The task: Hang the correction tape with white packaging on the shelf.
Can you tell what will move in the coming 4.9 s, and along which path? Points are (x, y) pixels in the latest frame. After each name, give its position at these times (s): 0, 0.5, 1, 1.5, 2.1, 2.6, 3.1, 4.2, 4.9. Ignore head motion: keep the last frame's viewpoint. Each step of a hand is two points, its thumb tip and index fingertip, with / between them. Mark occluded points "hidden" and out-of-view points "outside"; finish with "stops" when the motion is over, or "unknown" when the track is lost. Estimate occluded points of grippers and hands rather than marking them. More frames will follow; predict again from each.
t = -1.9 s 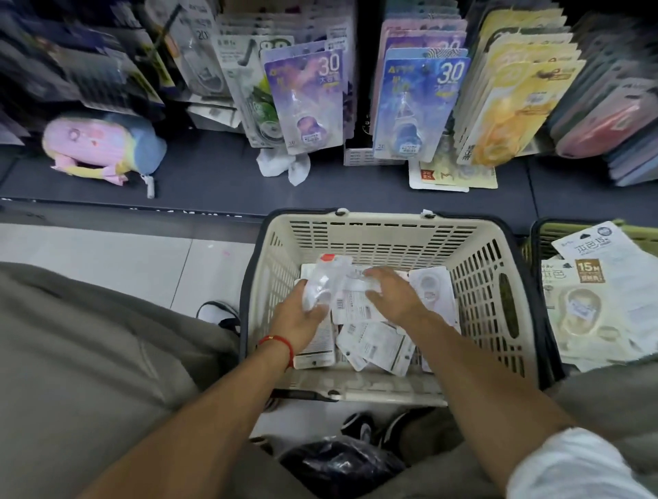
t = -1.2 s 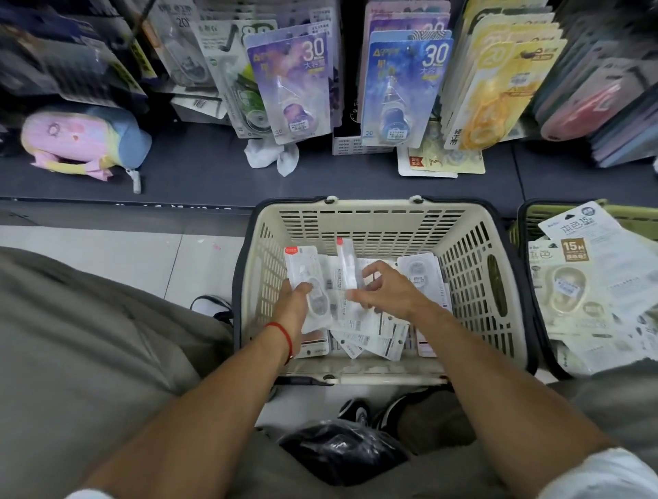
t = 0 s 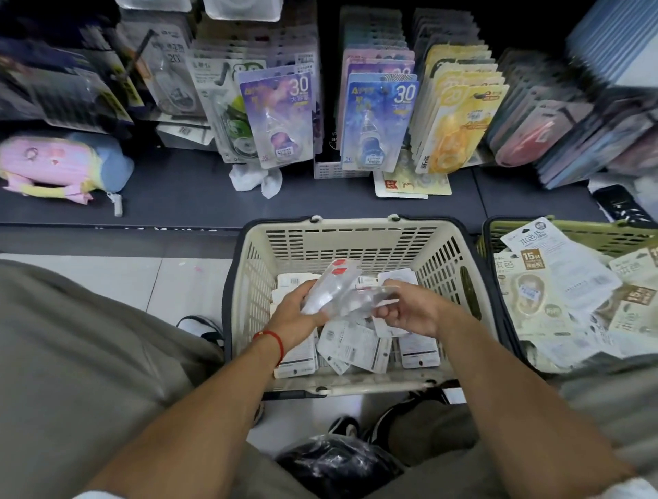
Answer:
white correction tape pack: hidden hidden (370, 298) (389, 230) (359, 52) outside outside outside outside
white correction tape pack: (364, 301) (319, 298) (303, 302) (305, 251) (295, 59) outside outside outside outside
white correction tape pack: (333, 287) hidden hidden hidden hidden hidden outside outside outside
left hand: (331, 311)/(327, 284) (338, 317)/(319, 292) (319, 321)/(302, 293) (324, 274)/(306, 239) (337, 88)/(329, 32) outside outside outside outside
right hand: (376, 295)/(371, 298) (355, 304)/(348, 308) (363, 328)/(362, 322) (406, 236)/(386, 244) (391, 54)/(387, 111) outside outside outside outside

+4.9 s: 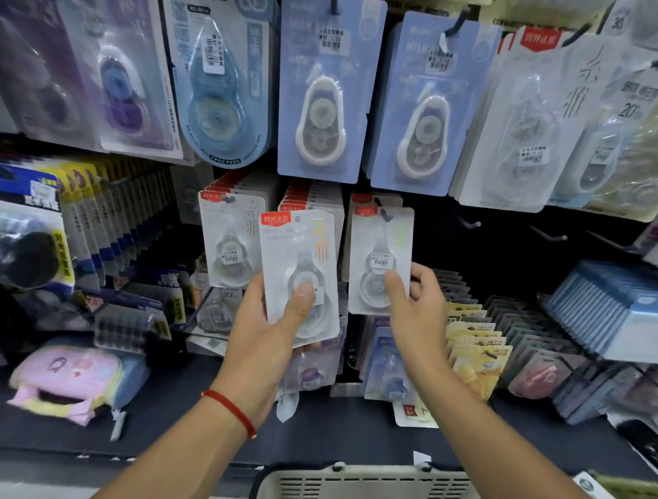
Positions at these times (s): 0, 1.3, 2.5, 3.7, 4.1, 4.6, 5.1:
white correction tape pack: (379, 260) (375, 202) hidden hidden hidden hidden hidden
white correction tape pack: (300, 276) (391, 275) (374, 203) hidden hidden hidden hidden
white correction tape pack: hidden (310, 282) (363, 282) (370, 235) (368, 213) (363, 229) (363, 229)
left hand: (308, 287)/(299, 262) (318, 297)/(313, 277) (359, 308)/(354, 275) (311, 319)/(323, 257) (308, 321)/(316, 255) (339, 415)/(354, 388) outside
right hand: (389, 269)/(393, 265) (408, 279)/(401, 276) (379, 293)/(373, 287) (362, 282)/(361, 243) (360, 265)/(355, 220) (409, 384)/(397, 385) outside

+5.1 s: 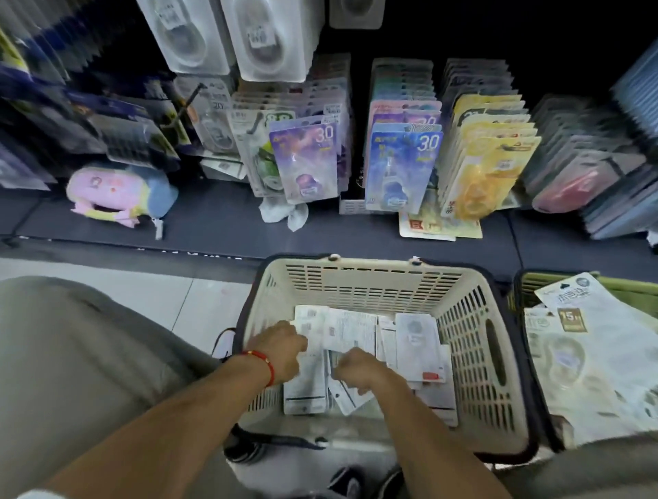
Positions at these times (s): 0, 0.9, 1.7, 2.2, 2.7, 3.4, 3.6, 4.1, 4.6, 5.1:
white correction tape pack: (418, 347) (418, 347) (413, 349) (382, 356) (381, 324) (377, 219) (373, 170) outside outside outside
white correction tape pack: hidden (334, 339) (320, 350) (318, 345) (322, 346) (328, 160) (331, 70) outside outside outside
white correction tape pack: hidden hidden (320, 300) (311, 294) (309, 295) (326, 112) (341, 23) outside outside outside
white correction tape pack: hidden hidden hidden hidden (295, 314) (296, 167) (296, 85) outside outside outside
left hand: (294, 360)/(305, 342) (294, 304)/(290, 319) (328, 346)/(329, 331) (323, 345)/(313, 322) (335, 340)/(317, 316) (352, 218)/(331, 164) (339, 140)/(328, 99) (236, 4)/outside outside (232, 1)/outside
right hand: (334, 374)/(342, 376) (340, 358)/(342, 327) (401, 362)/(426, 345) (381, 372)/(403, 339) (373, 332)/(387, 310) (394, 220)/(409, 184) (386, 183)/(426, 185) (388, 3)/(393, 47) outside/(373, 32) (297, 16)/(291, 45)

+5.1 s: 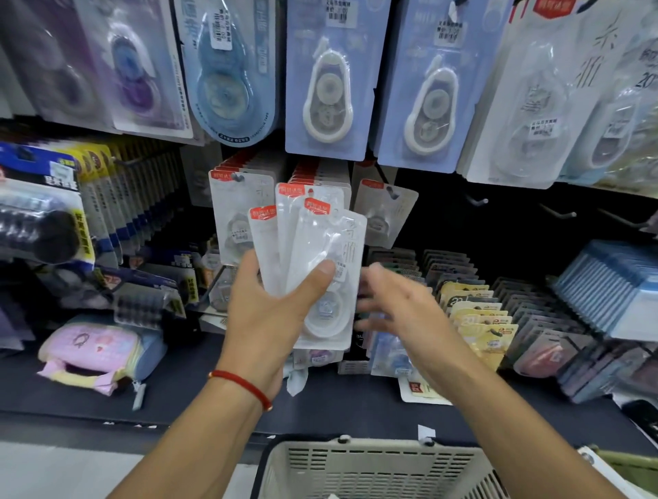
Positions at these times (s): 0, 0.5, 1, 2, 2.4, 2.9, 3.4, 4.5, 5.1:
white correction tape pack: (325, 274) (376, 284) (398, 252) (373, 186) (373, 186) (373, 186) hidden hidden hidden
white correction tape pack: (296, 206) (315, 267) (312, 266) (335, 260) (398, 265) (398, 253) (376, 210) (375, 179) hidden
white correction tape pack: (267, 249) (273, 257) (261, 251) (277, 242) (306, 276) (299, 272) (314, 262) (394, 252) (379, 213)
left hand: (331, 269)/(300, 242) (323, 271)/(303, 248) (309, 265)/(289, 243) (333, 266)/(305, 235) (326, 288)/(307, 253) (322, 284)/(299, 256) (326, 297)/(306, 254) (364, 301)/(355, 257) (317, 302)/(326, 248)
right hand: (365, 268)/(347, 273) (378, 296)/(380, 284) (405, 255)/(403, 247) (377, 237)/(361, 255) (400, 276)/(394, 255) (400, 256)/(405, 250) (381, 226)/(390, 224) (402, 257)/(399, 244) (376, 261)/(386, 226)

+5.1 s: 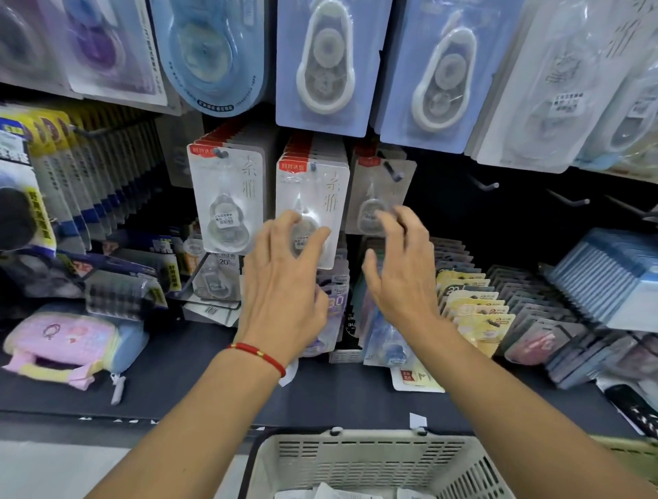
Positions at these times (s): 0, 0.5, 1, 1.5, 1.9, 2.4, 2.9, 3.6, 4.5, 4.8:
white correction tape pack: hidden hidden outside outside outside outside outside (350, 486) outside outside
white correction tape pack: hidden outside outside outside outside outside outside outside outside (317, 488)
left hand: (311, 293)/(320, 235) (311, 291)/(321, 236) outside outside outside/(370, 492) outside outside outside/(320, 482) outside outside/(309, 491)
right hand: (373, 249)/(385, 211) (363, 254)/(357, 211) (429, 486)/(424, 483) outside (414, 476)/outside outside outside (369, 498)/(353, 488) outside outside

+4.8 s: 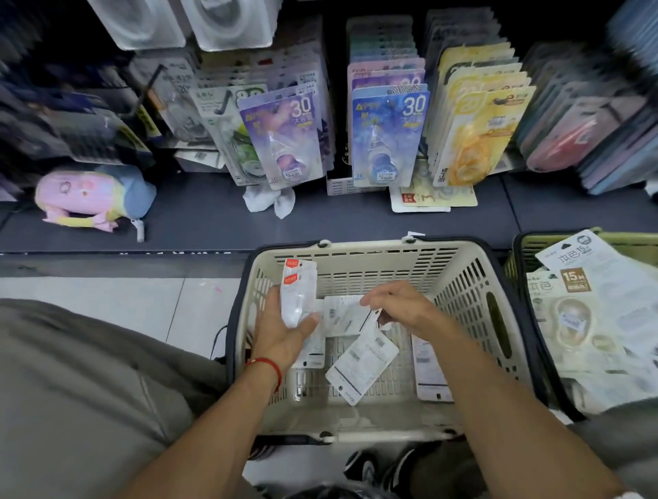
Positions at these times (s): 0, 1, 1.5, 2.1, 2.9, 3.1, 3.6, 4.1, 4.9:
white correction tape pack: (370, 321) (355, 144) outside outside outside outside outside hidden hidden
white correction tape pack: (297, 293) (235, 103) outside outside outside outside outside outside outside
white correction tape pack: (303, 283) outside outside outside outside outside outside outside outside
left hand: (318, 313)/(298, 286) (315, 124)/(302, 75) outside outside outside (211, 27)/outside (220, 12)/outside outside (245, 32)/outside
right hand: (366, 305)/(364, 307) (381, 91)/(386, 130) outside outside (258, 21)/(258, 6) outside outside outside outside

